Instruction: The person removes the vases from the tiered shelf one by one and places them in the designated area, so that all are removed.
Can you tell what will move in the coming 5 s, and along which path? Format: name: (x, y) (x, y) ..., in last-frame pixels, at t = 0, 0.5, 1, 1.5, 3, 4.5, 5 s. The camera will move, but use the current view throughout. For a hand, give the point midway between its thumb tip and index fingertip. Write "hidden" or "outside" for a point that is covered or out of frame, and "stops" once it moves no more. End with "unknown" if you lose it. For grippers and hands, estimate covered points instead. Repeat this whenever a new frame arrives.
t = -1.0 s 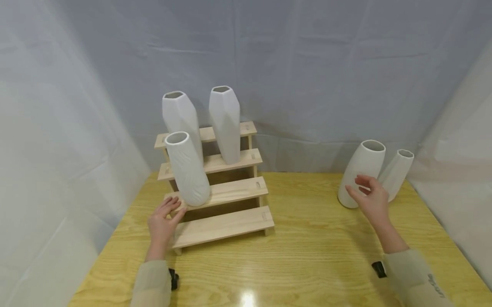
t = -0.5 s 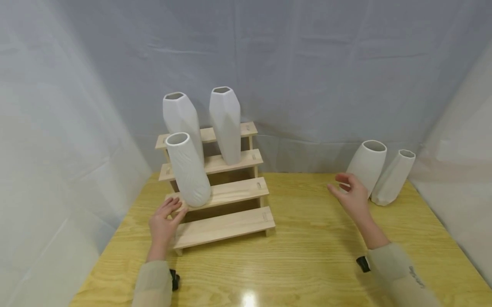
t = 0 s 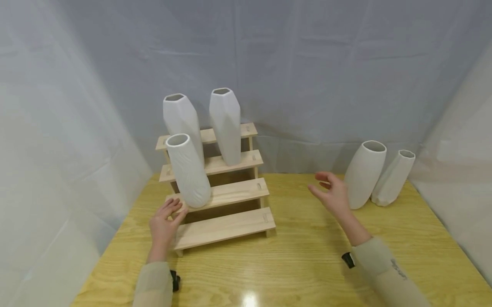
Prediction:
right hand: (304, 180) (284, 179) (269, 180) (254, 181) (214, 184) (191, 176) (188, 175)

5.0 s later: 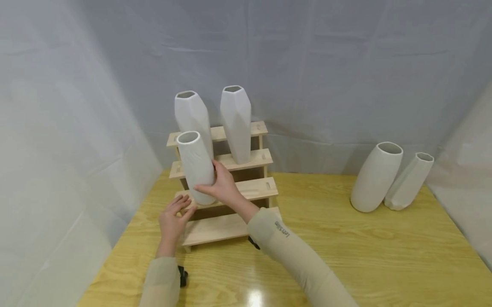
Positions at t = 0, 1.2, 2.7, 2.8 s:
small white textured vase: (197, 168) (201, 168) (237, 165) (241, 165)
right hand: (198, 172) (200, 174) (234, 171) (236, 171)

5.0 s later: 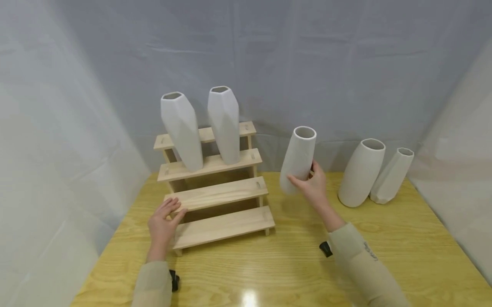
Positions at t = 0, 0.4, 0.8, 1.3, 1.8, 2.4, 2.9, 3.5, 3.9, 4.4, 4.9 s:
small white textured vase: (298, 160) (309, 166) (317, 171) (322, 174) stops
right hand: (289, 166) (300, 171) (307, 175) (312, 179) stops

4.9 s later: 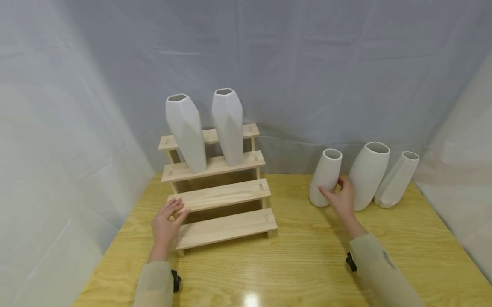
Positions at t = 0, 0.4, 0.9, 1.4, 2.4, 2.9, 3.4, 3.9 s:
right hand: (319, 181) (321, 182) (322, 186) (313, 187) (290, 178) (281, 170) (269, 164) (257, 158)

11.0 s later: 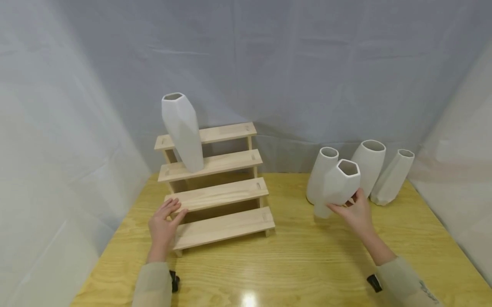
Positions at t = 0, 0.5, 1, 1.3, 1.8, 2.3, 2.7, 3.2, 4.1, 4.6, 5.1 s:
tall white faceted vase: (337, 188) (356, 194) (371, 197) (374, 197) (378, 197) stops
right hand: (326, 193) (344, 200) (357, 203) (361, 204) (365, 203) (367, 202) (375, 197) (390, 192) (359, 187) (323, 180) (284, 171)

